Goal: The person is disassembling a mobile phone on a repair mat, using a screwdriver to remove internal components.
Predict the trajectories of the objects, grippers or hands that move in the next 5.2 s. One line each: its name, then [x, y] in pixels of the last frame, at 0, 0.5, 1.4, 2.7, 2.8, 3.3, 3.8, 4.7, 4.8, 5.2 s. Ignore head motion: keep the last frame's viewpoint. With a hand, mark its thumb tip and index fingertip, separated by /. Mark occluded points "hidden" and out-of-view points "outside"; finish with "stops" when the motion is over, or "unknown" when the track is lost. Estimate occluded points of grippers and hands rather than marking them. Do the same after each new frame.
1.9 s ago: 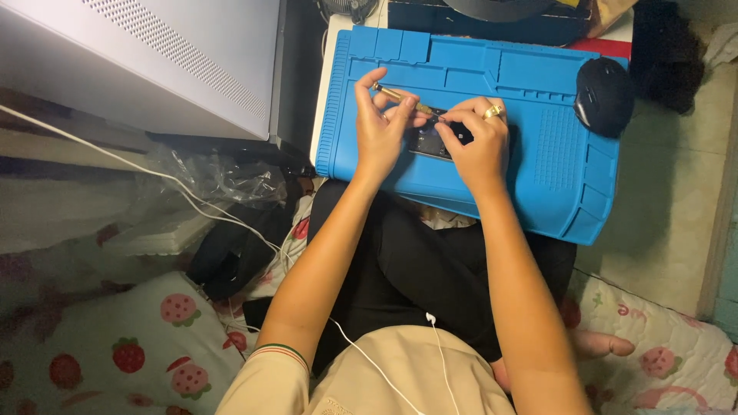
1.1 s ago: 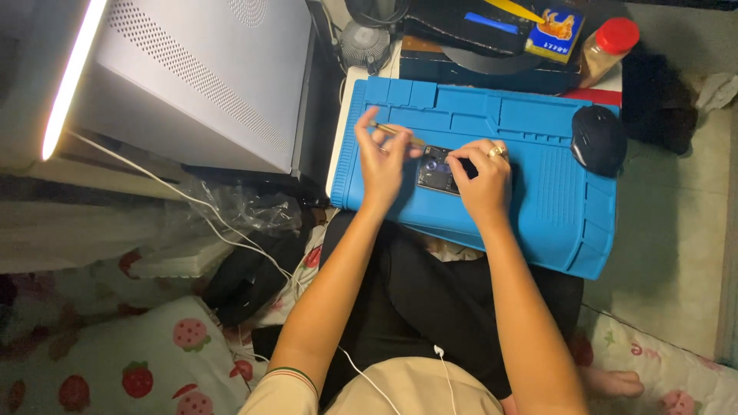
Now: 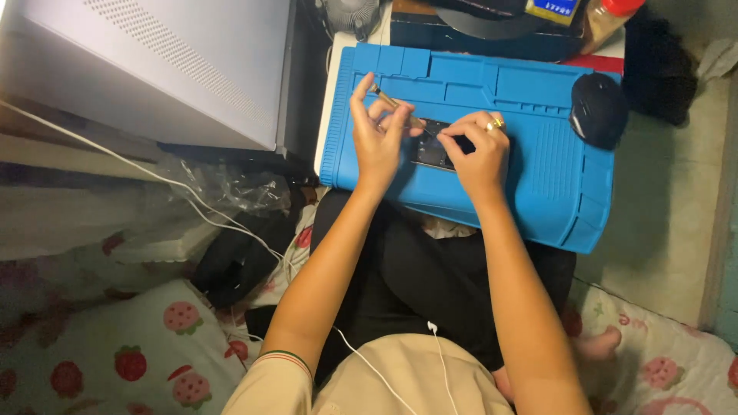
small brass-colored precision screwdriver: [401, 111] [407, 112] [409, 111] [432, 118] [431, 122] stops
left hand: [404, 106]/[373, 76] [408, 111]/[381, 83] [421, 113]/[395, 84] [429, 121]/[438, 97] [436, 125]/[441, 101] [430, 122]/[441, 97] [432, 125]/[442, 100] [438, 131]/[443, 103] stops
right hand: [440, 130]/[447, 137] [437, 133]/[442, 136] [454, 129]/[442, 127] [467, 126]/[446, 131] [468, 128]/[446, 132] stops

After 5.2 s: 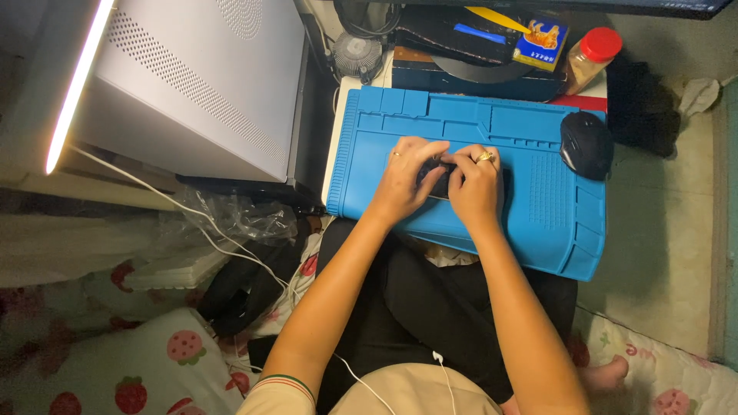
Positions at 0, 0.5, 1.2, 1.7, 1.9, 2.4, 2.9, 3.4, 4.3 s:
small brass-colored precision screwdriver: [436, 157] [438, 157] [434, 157] [371, 137] [371, 138] [388, 141] [406, 149] stops
left hand: [442, 166]/[448, 141] [442, 167]/[448, 144] [438, 161]/[444, 141] [378, 144]/[360, 122] [377, 144]/[360, 121] [392, 142]/[366, 120] [410, 149]/[388, 128] [411, 151]/[390, 129] [412, 156]/[392, 132]
right hand: [464, 164]/[447, 166] [465, 164]/[449, 166] [465, 164]/[447, 165] [465, 163]/[446, 162] [466, 164]/[445, 161] [440, 167]/[438, 162] stops

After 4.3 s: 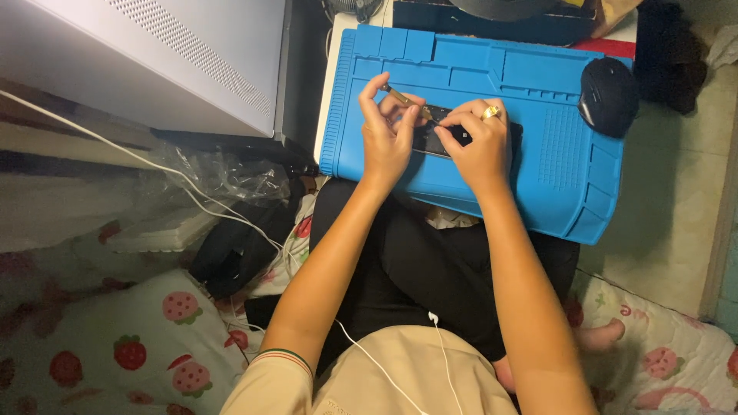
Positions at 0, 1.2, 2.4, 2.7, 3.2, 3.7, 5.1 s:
small brass-colored precision screwdriver: [407, 103] [427, 120] [421, 125] [421, 132] [417, 132] [342, 237] outside
left hand: [413, 107]/[391, 78] [417, 129]/[430, 107] [419, 136]/[427, 111] [418, 137]/[430, 116] [418, 138]/[426, 115] [353, 232]/[331, 227] outside
right hand: [439, 125]/[444, 127] [438, 125]/[442, 120] [443, 120]/[440, 123] [525, 121]/[505, 117] [454, 292]/[454, 287] [424, 336]/[449, 302] [443, 287]/[477, 288]

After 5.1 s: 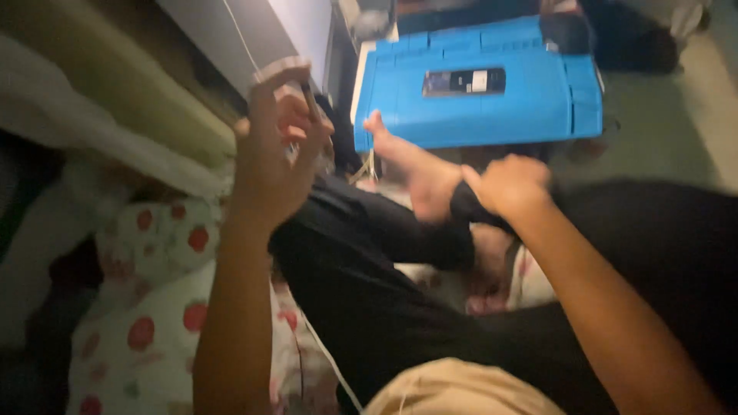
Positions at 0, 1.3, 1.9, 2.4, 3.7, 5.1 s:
small brass-colored precision screwdriver: [312, 106] [402, 16] [407, 33] [418, 36] stops
left hand: [330, 115]/[306, 68] [407, 23]/outside [414, 42]/[399, 18] [422, 44]/[417, 18] [424, 40]/[424, 15] [421, 43]/[414, 13]
right hand: [463, 166]/[499, 183] [439, 100]/[451, 59] [450, 101]/[451, 64] [452, 97]/[453, 62] [447, 92]/[449, 60] [447, 93]/[448, 64]

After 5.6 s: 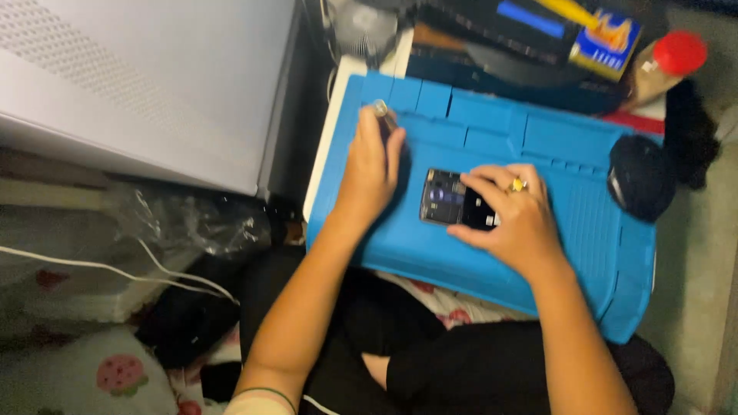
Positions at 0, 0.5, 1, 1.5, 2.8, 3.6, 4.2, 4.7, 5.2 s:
small brass-colored precision screwdriver: [387, 120] [372, 113] [416, 132] [433, 141] [446, 156] [406, 122] [383, 120] [388, 116] [398, 122]
left hand: [399, 128]/[391, 119] [385, 120]/[382, 112] [425, 145]/[412, 101] [434, 157]/[437, 112] [444, 162]/[464, 124] [416, 140]/[414, 97] [392, 127]/[390, 121] [397, 119]/[395, 111] [399, 126]/[395, 116]
right hand: [451, 229]/[464, 180] [448, 227]/[466, 175] [449, 228]/[465, 175] [450, 227]/[466, 175] [448, 226]/[463, 177] [451, 224]/[463, 177] [682, 409]/[471, 283] unknown

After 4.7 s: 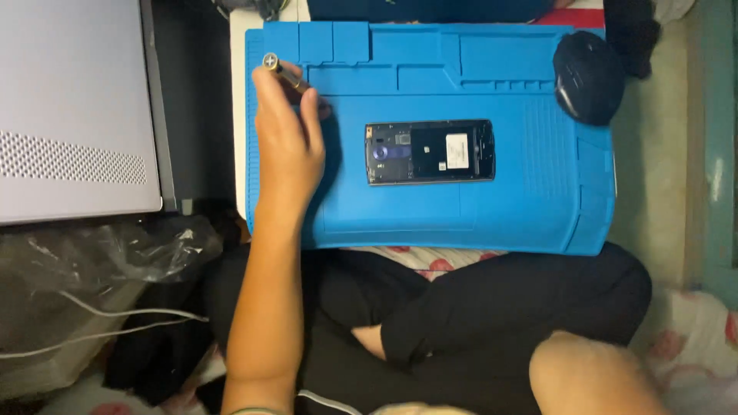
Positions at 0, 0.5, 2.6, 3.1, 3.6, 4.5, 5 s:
small brass-colored precision screwdriver: [293, 83] [308, 88] [288, 75] [290, 75] [290, 85] [315, 96] [368, 110]
left hand: [305, 84]/[299, 75] [311, 92]/[303, 81] [310, 87]/[300, 73] [304, 90]/[303, 82] [301, 95]/[300, 84] [331, 107]/[286, 71] [379, 125]/[347, 75]

